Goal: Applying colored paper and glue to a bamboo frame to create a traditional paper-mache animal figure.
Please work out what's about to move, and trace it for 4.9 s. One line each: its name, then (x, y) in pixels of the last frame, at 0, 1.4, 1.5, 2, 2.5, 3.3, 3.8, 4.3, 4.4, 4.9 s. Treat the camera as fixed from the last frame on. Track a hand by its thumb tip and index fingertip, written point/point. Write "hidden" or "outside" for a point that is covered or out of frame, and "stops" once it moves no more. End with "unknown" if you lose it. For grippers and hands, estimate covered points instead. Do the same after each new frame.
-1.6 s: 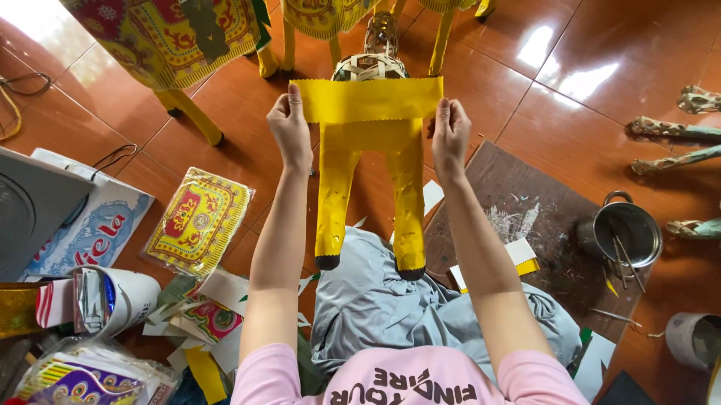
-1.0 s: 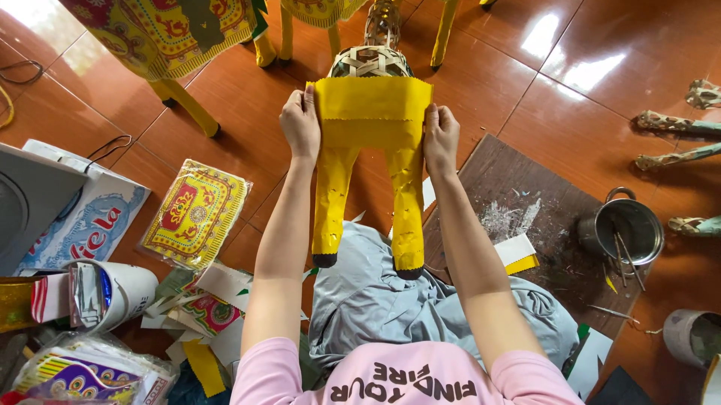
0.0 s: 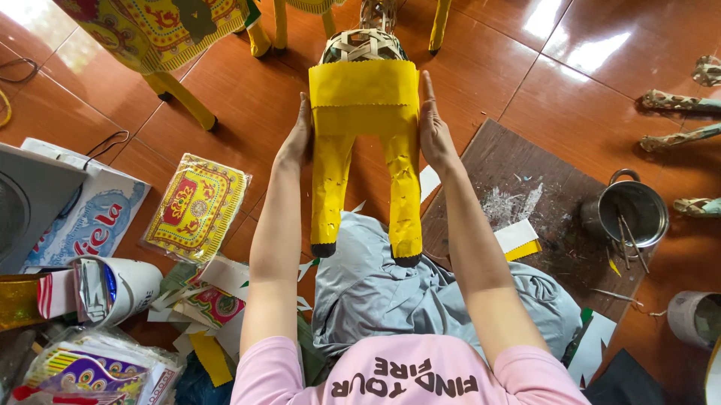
yellow paper-covered bamboo animal figure: (364, 113) (441, 133) stops
yellow paper strip with white back: (363, 84) (395, 109) stops
yellow paper strip with white back: (507, 240) (522, 255) (519, 258) (521, 251) (522, 251) (473, 241) (464, 240) (475, 235) stops
wooden glue stick with padded tip: (623, 241) (623, 241) (623, 241) (632, 245) (602, 244) (490, 243) (478, 287) (502, 296) (504, 270) (495, 229)
left hand: (298, 93)/(332, 95) (476, 272)/(468, 247) (469, 272)/(464, 255) (473, 261)/(468, 257) (470, 257)/(470, 254) (462, 270)/(457, 271) (452, 269)/(459, 272) (454, 262)/(461, 265) (455, 263)/(465, 266) (452, 264)/(455, 269)
right hand: (430, 100)/(433, 79) (550, 293)/(544, 281) (592, 272)/(594, 260) (650, 274)/(651, 269) (606, 272)/(588, 270) (516, 269)/(506, 254) (503, 311)/(494, 299) (524, 330)/(514, 317) (523, 305)/(515, 283) (505, 256)/(499, 241)

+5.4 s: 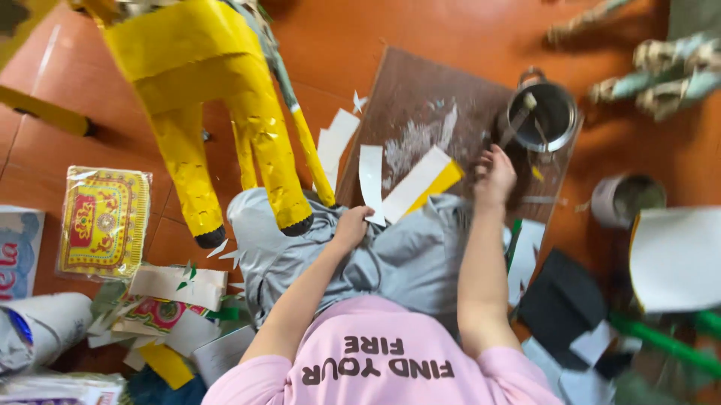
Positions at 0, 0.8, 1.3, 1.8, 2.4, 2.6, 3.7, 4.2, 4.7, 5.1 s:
yellow paper-covered bamboo animal figure: (197, 73) (197, 73) (197, 73) (197, 73) (223, 70) (229, 72) (233, 74) (229, 76) (221, 88) (221, 88)
yellow paper strip with white back: (371, 183) (373, 162) outside (230, 17) (227, 20) (231, 23) (234, 22) (229, 22) hidden hidden
wooden glue stick with padded tip: (513, 127) (533, 154) stops
left hand: (363, 216)/(373, 208) (314, 200)/(305, 195) (93, 49)/(95, 48) (121, 43)/(115, 8) (145, 48)/(150, 25) (151, 48)/(159, 26) (153, 57)/(171, 38) (151, 56)/(168, 37) (262, 249)/(269, 251) (383, 205)/(381, 199)
right hand: (496, 150)/(495, 143) (376, 163)/(378, 164) outside (287, 14)/outside (277, 28)/(266, 7) (280, 36)/(270, 15) (293, 43)/(277, 18) (288, 50)/(280, 17) (381, 198)/(376, 187) (400, 217)/(391, 206)

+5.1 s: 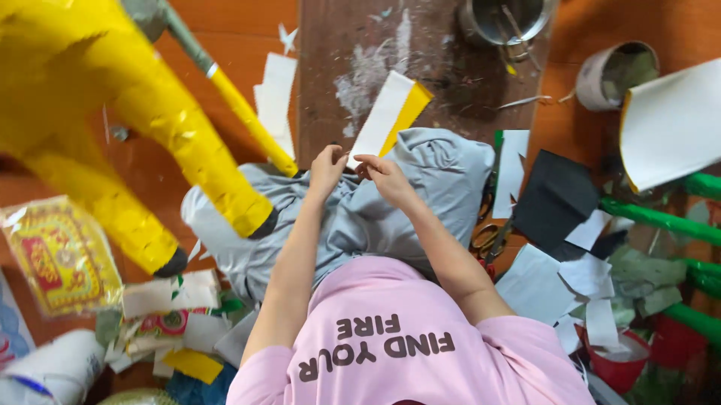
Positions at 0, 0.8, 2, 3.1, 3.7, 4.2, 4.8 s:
yellow paper strip with white back: (381, 118) (369, 123) (335, 133) (328, 131) (321, 124) (294, 142) (17, 102)
wooden glue stick with padded tip: (504, 39) (487, 50) (344, 117) (330, 108) (427, 25) (447, 70) (447, 70)
left hand: (347, 158)/(343, 151) (351, 157)/(348, 147) (341, 166)/(346, 161) (330, 169)/(340, 168) (324, 167)/(323, 162) (309, 143)/(307, 140) outside
right hand: (367, 167)/(355, 158) (488, 96)/(496, 78) (376, 143)/(365, 124) (362, 136)/(347, 120) (421, 76)/(423, 59) (425, 81)/(417, 71) (134, 8)/(128, 5)

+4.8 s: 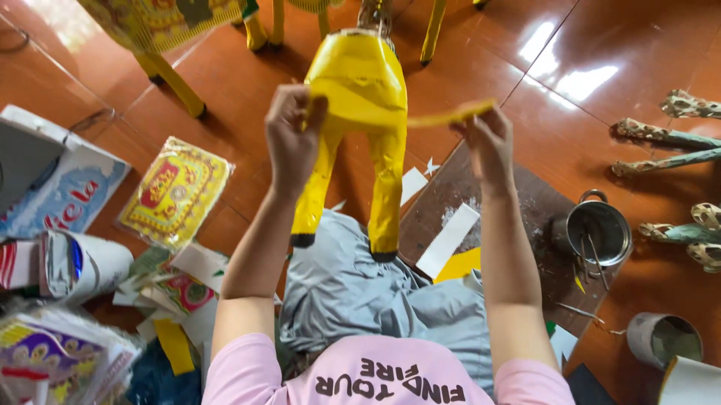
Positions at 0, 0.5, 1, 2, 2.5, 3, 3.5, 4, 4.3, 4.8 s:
yellow paper-covered bamboo animal figure: (358, 101) (358, 101) (369, 106) (369, 106) (371, 97) (372, 94) (389, 122) (370, 139) (363, 152) (367, 157)
yellow paper strip with white back: (400, 119) (373, 49) (376, 51) (373, 49) (374, 44) (374, 44) hidden hidden hidden hidden
left hand: (325, 100)/(319, 99) (304, 44)/(308, 13) (322, 56)/(332, 45) (328, 54)/(335, 41) (309, 73)/(313, 62) (342, 189)/(327, 157) (336, 249)/(323, 193) (346, 185)/(346, 174) (359, 173)/(359, 165) (347, 190)/(345, 185)
right hand: (470, 115)/(465, 112) (441, 56)/(430, 79) (425, 73)/(419, 85) (424, 75)/(414, 54) (442, 95)/(433, 85) (401, 193)/(394, 177) (404, 272)/(404, 221) (388, 223)/(398, 200) (382, 242)/(388, 221) (390, 227)/(408, 200)

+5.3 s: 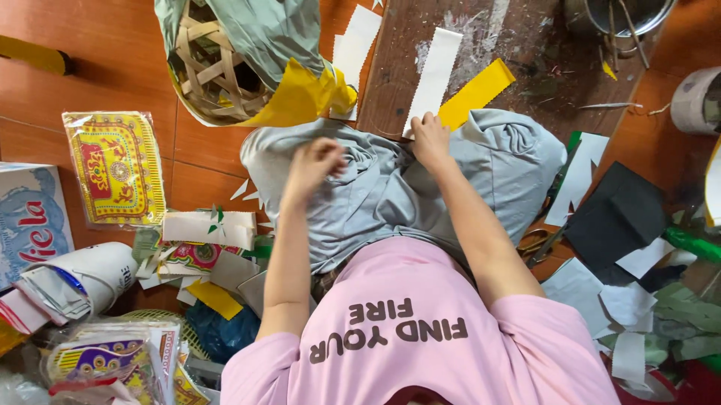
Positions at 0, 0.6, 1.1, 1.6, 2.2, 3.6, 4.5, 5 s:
yellow paper strip with white back: (433, 82) (411, 94) (419, 100) (413, 94) (401, 97) (404, 96) (406, 97) (393, 130)
wooden glue stick with padded tip: (613, 36) (613, 36) (658, 2) (600, 16) (425, 89) (440, 136) (619, 12) (619, 38)
left hand: (340, 150)/(342, 151) (393, 126)/(395, 128) (392, 129)/(389, 129) (392, 124)/(389, 116) (396, 130)/(396, 126) (390, 130)/(400, 131) (391, 116)/(403, 111) (375, 157)/(382, 119)
right hand: (412, 141)/(416, 129) (463, 112)/(461, 109) (617, 54)/(618, 47) (573, 66)/(549, 73) (447, 118)/(437, 101) (468, 170)/(456, 154) (580, 66)/(603, 25) (414, 147)/(408, 138)

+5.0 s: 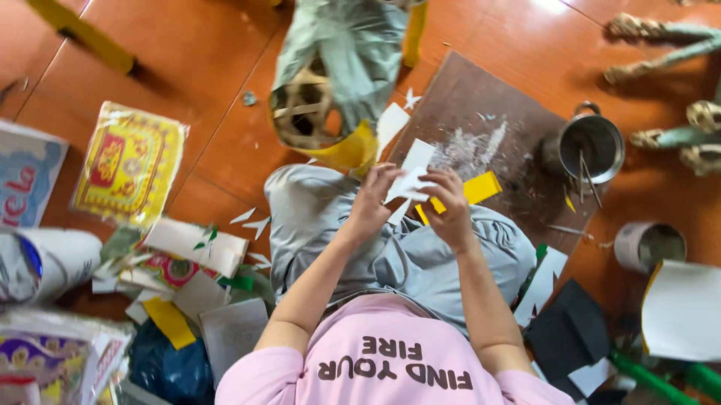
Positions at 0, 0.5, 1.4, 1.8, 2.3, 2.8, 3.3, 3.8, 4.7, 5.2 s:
yellow paper strip with white back: (408, 185) (318, 178) (324, 127) (333, 136) (329, 135) (319, 120) (310, 126) (295, 140) stops
yellow paper strip with white back: (415, 163) (415, 163) (415, 163) (415, 163) (415, 163) (415, 163) (415, 163) (408, 168) (405, 174) (407, 177)
wooden glue stick with padded tip: (581, 178) (581, 178) (581, 178) (581, 178) (581, 178) (581, 178) (581, 178) (581, 178) (571, 147) (430, 173)
left hand: (387, 203)/(403, 173) (263, 183)/(262, 174) (264, 68)/(273, 79) (274, 74)/(282, 59) (276, 78)/(292, 63) (237, 85)/(260, 54) (233, 88)/(247, 57) (389, 198)/(386, 193) (394, 194)/(398, 189) (396, 199)/(401, 193)
right hand: (423, 202)/(422, 192) (376, 187)/(375, 179) (381, 125)/(374, 122) (374, 122)/(404, 86) (370, 118)/(398, 85) (368, 129)/(370, 102) (360, 136)/(362, 100) (408, 206)/(406, 182) (562, 188)/(574, 170) (449, 201)/(444, 188)

